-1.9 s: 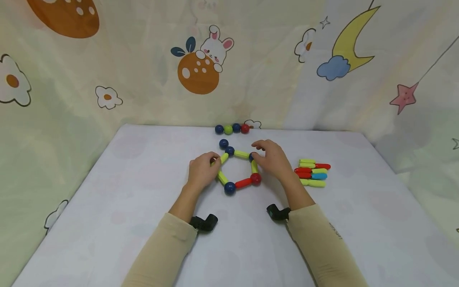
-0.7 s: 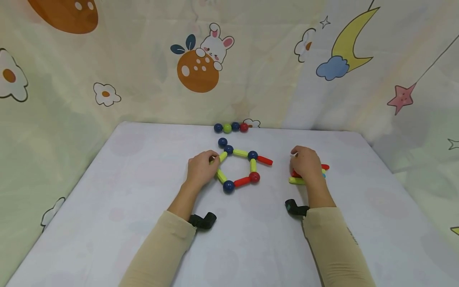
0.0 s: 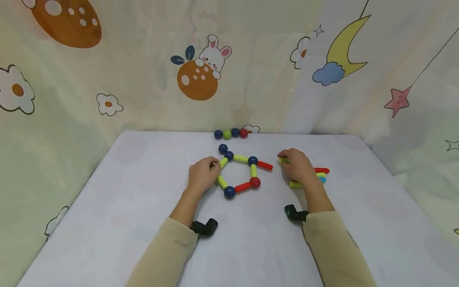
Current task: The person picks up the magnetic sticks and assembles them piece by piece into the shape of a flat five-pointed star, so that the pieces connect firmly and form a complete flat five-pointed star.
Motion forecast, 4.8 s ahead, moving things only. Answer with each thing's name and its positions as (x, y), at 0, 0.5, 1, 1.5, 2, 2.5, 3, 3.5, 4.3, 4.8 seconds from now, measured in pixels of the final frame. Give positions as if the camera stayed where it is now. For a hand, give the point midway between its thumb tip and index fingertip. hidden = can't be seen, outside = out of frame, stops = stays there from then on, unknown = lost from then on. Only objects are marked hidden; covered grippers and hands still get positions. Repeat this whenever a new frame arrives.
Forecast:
yellow-green magnetic stick: (284, 160) (283, 160) (279, 168) (274, 172) (269, 178) (268, 180) stops
right hand: (282, 161) (278, 161) (276, 168) (270, 174) (266, 180) (265, 182) (263, 172) (248, 154) (230, 147) (223, 146)

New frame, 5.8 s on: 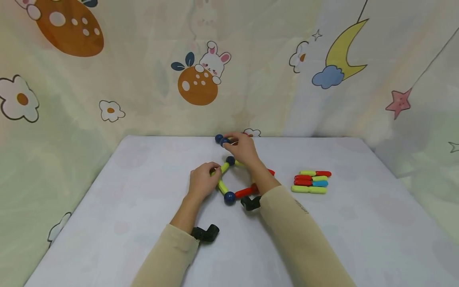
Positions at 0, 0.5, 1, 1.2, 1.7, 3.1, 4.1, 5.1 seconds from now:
dark blue magnetic ball: (224, 142) (231, 148) (240, 153) (245, 154) (260, 157) (280, 174) stops
right hand: (225, 141) (232, 148) (241, 152) (246, 154) (262, 157) (281, 176) (276, 181) (275, 179)

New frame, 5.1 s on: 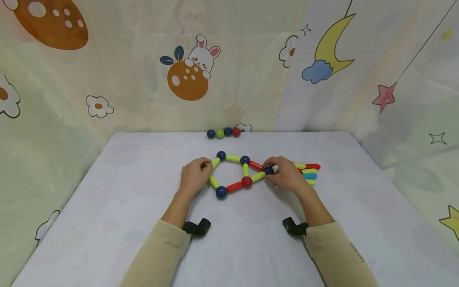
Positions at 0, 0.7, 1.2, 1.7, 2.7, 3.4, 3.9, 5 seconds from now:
yellow-green magnetic stick: (258, 177) (258, 171) (253, 164) (247, 161) (243, 160) stops
dark blue magnetic ball: (268, 170) (266, 166) (257, 157) (249, 153) (244, 151) stops
yellow-green magnetic stick: (301, 166) (301, 166) (301, 166) (301, 166) (301, 166) (297, 166) (296, 163) (277, 161)
left hand: (213, 164) (212, 168) (219, 174) (219, 177) stops
right hand: (266, 173) (263, 170) (255, 162) (247, 158) (264, 157) (302, 165) (300, 164) (279, 162)

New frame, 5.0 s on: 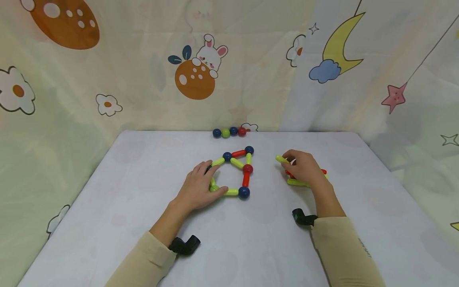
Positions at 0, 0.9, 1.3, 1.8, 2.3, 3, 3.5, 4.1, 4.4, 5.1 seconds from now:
dark blue magnetic ball: (250, 150) (250, 150) (250, 150) (246, 149) (246, 149) (240, 146) stops
yellow-green magnetic stick: (283, 160) (259, 172) (260, 172) (260, 170) (259, 171) (256, 167) stops
red magnetic stick: (323, 171) (323, 171) (323, 171) (323, 171) (323, 171) (318, 171) (316, 170) (315, 168) (316, 167) (298, 154)
right hand: (285, 162) (262, 174) (262, 174) (263, 173) (266, 171) (297, 156) (320, 166) (320, 167) (320, 167) (300, 154)

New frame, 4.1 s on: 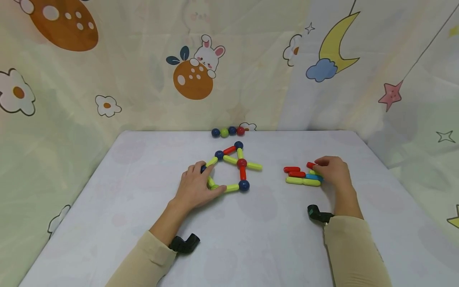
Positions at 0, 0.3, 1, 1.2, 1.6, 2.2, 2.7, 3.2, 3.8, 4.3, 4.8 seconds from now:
red magnetic stick: (313, 166) (313, 165) (295, 152) (286, 155) (272, 165) (261, 178) (256, 180) stops
right hand: (318, 166) (318, 165) (298, 152) (290, 156) (274, 166) (261, 179) (256, 181) (261, 171) (253, 150) (246, 135) (244, 131)

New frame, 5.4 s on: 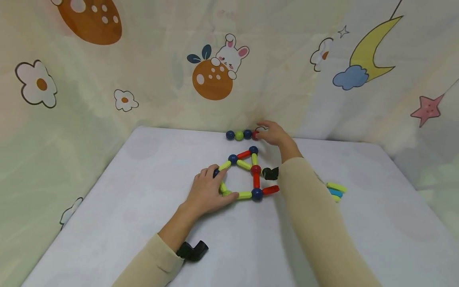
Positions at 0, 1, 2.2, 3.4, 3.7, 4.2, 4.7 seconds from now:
red magnetic ball: (256, 135) (260, 136) (273, 141) (283, 171) (283, 175) stops
right hand: (259, 129) (261, 138) (274, 141) (282, 170) (281, 173) (280, 179) (279, 181)

